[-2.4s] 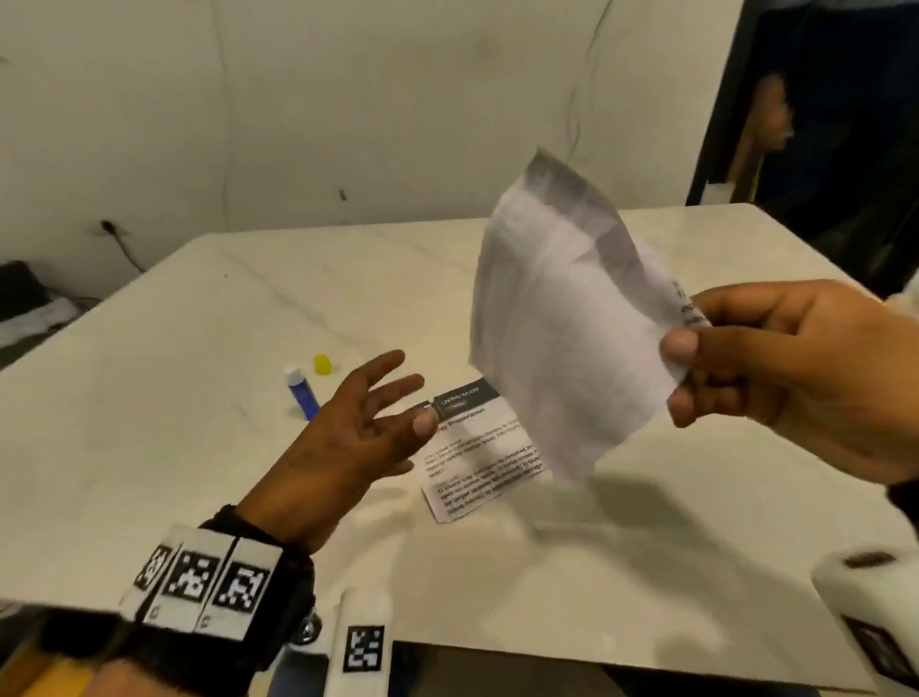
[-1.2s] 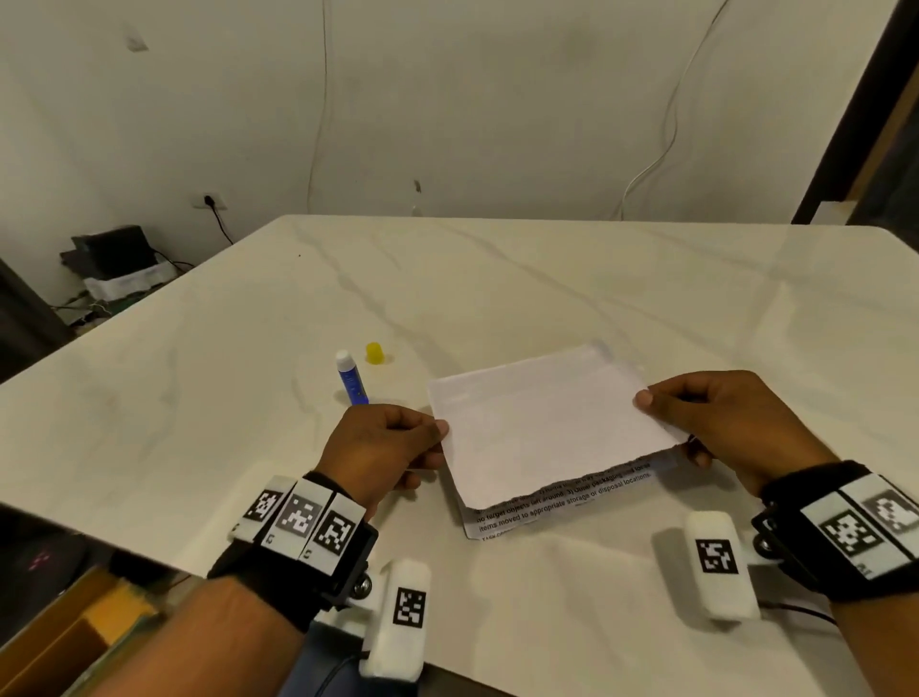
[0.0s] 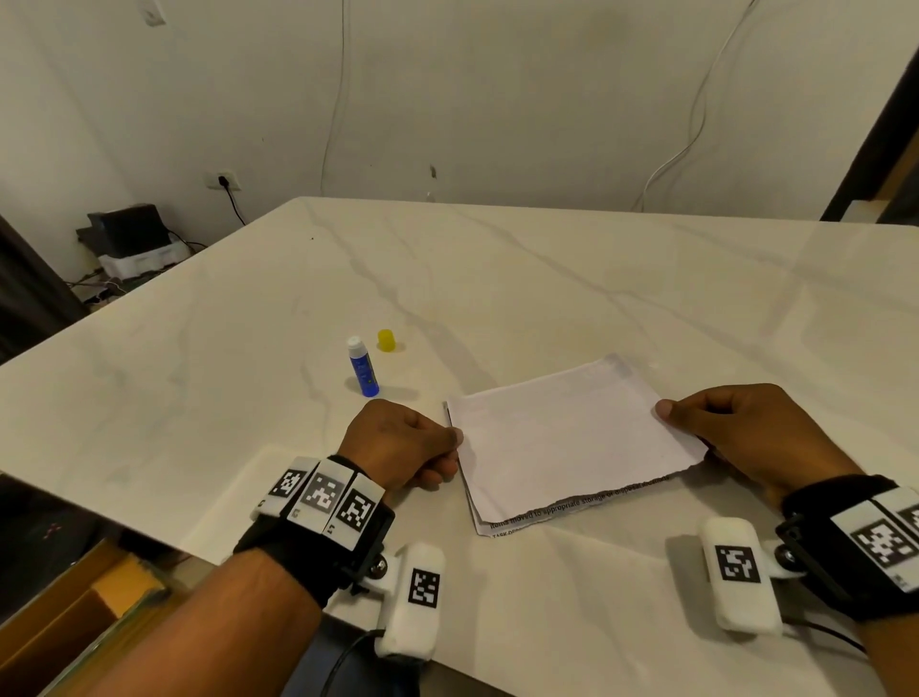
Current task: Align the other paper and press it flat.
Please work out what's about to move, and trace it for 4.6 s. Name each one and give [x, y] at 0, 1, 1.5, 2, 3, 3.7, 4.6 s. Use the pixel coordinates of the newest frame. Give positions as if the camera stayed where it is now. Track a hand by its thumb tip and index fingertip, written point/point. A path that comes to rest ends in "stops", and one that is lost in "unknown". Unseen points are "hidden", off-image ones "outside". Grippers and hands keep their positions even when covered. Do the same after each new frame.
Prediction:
left hand: [461, 431]/[454, 454] [462, 436]/[454, 456] [464, 435]/[451, 448] [489, 500]/[467, 451] [488, 508]/[469, 448] stops
right hand: [656, 403]/[661, 425] [652, 412]/[663, 428] [652, 421]/[665, 421] [660, 415]/[667, 418] [480, 511]/[493, 456] [478, 599]/[486, 494] [478, 537]/[481, 466]

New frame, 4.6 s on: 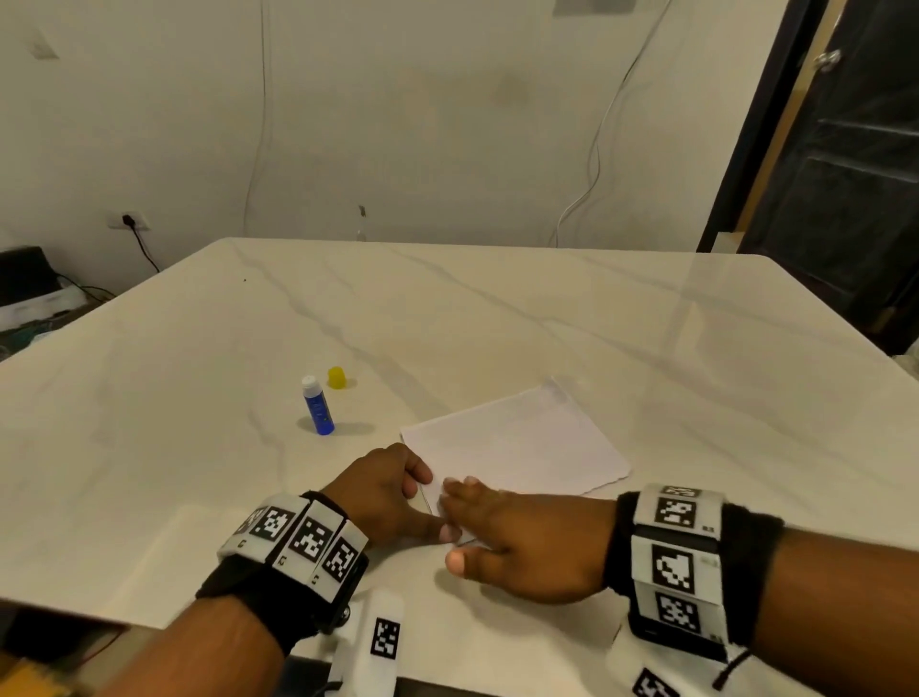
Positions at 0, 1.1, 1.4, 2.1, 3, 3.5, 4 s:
blank white paper sheet: [514, 450] [507, 462] [502, 462] [506, 465] [520, 457] [470, 468] [507, 466]
left hand: [458, 532]/[430, 476] [457, 529]/[427, 476] [457, 529]/[429, 476] [454, 535]/[429, 482] [458, 489]/[423, 410] [464, 536]/[412, 418] [458, 540]/[415, 419]
right hand: [451, 555]/[445, 490] [577, 505]/[572, 418] [572, 517]/[556, 446] [548, 483]/[537, 379] [575, 475]/[556, 379] [475, 520]/[463, 405] [572, 506]/[550, 390]

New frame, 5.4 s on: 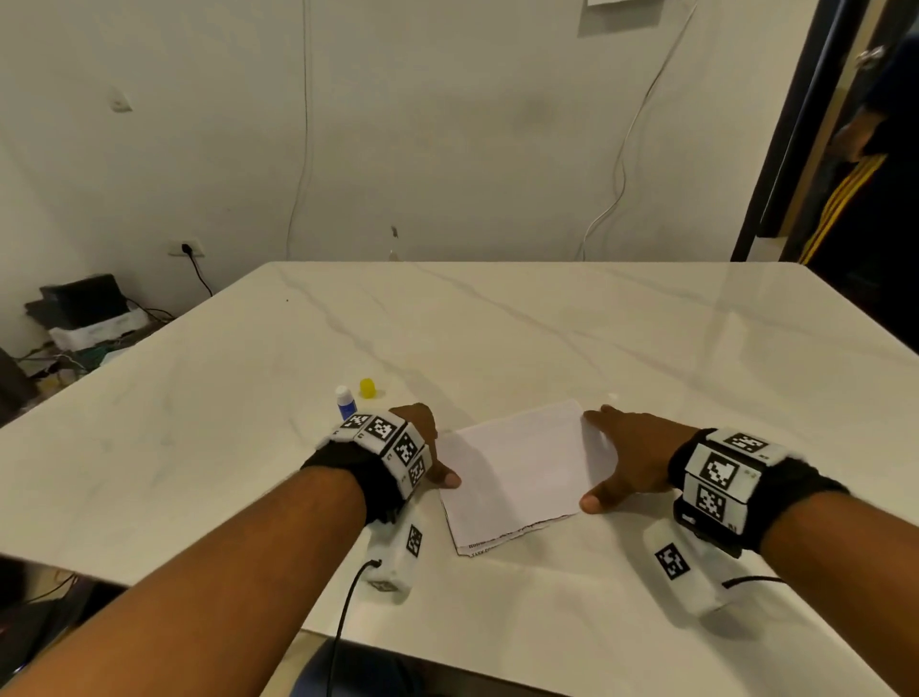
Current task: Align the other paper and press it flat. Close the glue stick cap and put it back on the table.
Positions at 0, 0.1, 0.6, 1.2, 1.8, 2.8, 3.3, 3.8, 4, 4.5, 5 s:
blank white paper sheet: [523, 471] [524, 472] [521, 472] [486, 442] [501, 456] [489, 437] [519, 464] [539, 470] [539, 480] [536, 490] [536, 490]
paper sheet with printed text: hidden hidden hidden [496, 453] [501, 465] [489, 437] [519, 464] [539, 470] [539, 480] [536, 490] [536, 490]
left hand: [462, 482]/[425, 438] [456, 478]/[429, 442] [438, 434]/[429, 446] [414, 423]/[423, 414] [420, 394]/[412, 377] [373, 384]/[401, 396] [437, 475]/[410, 501] [452, 494]/[441, 481] [455, 502]/[434, 498] [410, 485]/[399, 494] [383, 426]/[354, 412]
right hand: [581, 502]/[593, 413] [580, 502]/[592, 410] [577, 505]/[592, 409] [494, 471]/[487, 433] [545, 431]/[542, 428] [605, 423]/[592, 429] [607, 470]/[622, 497] [635, 477]/[637, 501] [631, 486]/[653, 524] [642, 482]/[647, 496] [470, 392]/[464, 394]

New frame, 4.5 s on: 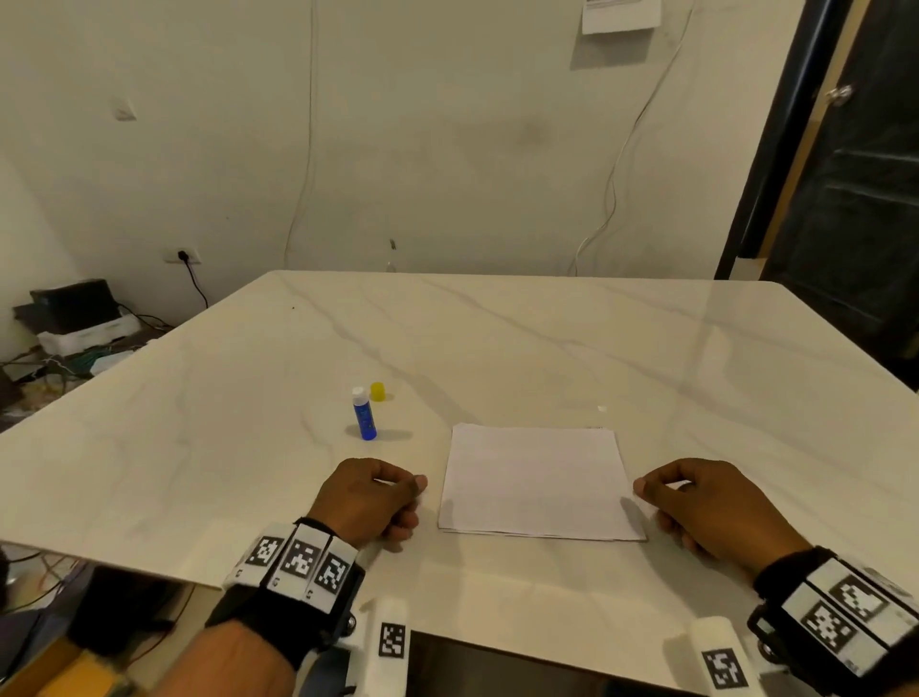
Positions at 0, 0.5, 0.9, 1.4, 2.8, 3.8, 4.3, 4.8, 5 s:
blue glue stick: [363, 414] [360, 412] [358, 414] [355, 408] [523, 361] stops
yellow glue stick cap: [378, 391] [378, 391] [378, 391] [400, 351] hidden hidden hidden hidden hidden
left hand: [423, 481]/[412, 490] [394, 427]/[366, 414] [390, 435]/[367, 421] [374, 422]/[373, 427] [527, 365]/[534, 363] [530, 369]/[540, 369] stops
right hand: [639, 478]/[643, 491] [483, 394]/[477, 395] [383, 387]/[361, 373] [404, 350]/[399, 343] [547, 380]/[536, 390] [551, 381]/[539, 388] [548, 372]/[537, 375] [541, 390]/[548, 382] [539, 391]/[548, 381]

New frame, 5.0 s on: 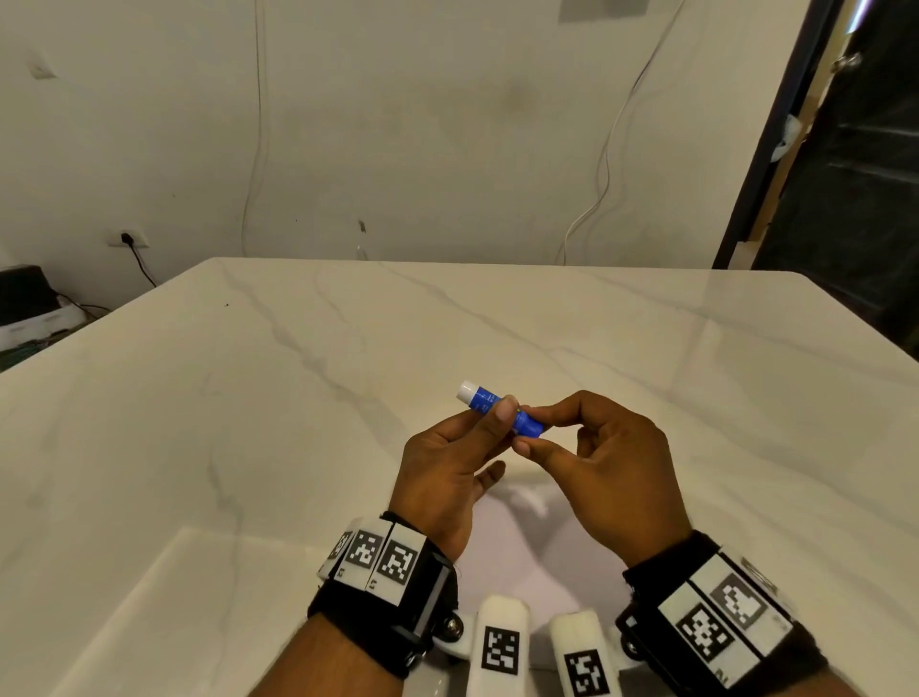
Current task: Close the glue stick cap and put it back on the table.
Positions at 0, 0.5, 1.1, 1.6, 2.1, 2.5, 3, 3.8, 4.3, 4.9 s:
blue glue stick: [498, 410] [497, 400] [495, 400] [495, 403] [486, 402] [506, 411] [532, 426] [532, 433] [469, 408] [376, 429]
yellow glue stick cap: hidden hidden hidden hidden hidden [590, 426] [575, 385] [553, 409] [453, 360] [371, 398]
left hand: [508, 405]/[518, 407] [516, 405]/[525, 400] [527, 402]/[526, 400] [526, 402]/[524, 398] [501, 385]/[509, 395] [502, 397]/[524, 410] [521, 404]/[558, 435] [523, 412]/[548, 450] [469, 391]/[485, 385] [389, 429]/[378, 417]
right hand: [520, 439]/[533, 427] [538, 421]/[527, 432] [542, 412]/[523, 427] [548, 396]/[517, 427] [556, 383]/[541, 409] [590, 420]/[579, 385] [591, 384]/[579, 356] [564, 414]/[550, 385] [545, 416]/[545, 370] [533, 446]/[520, 431]

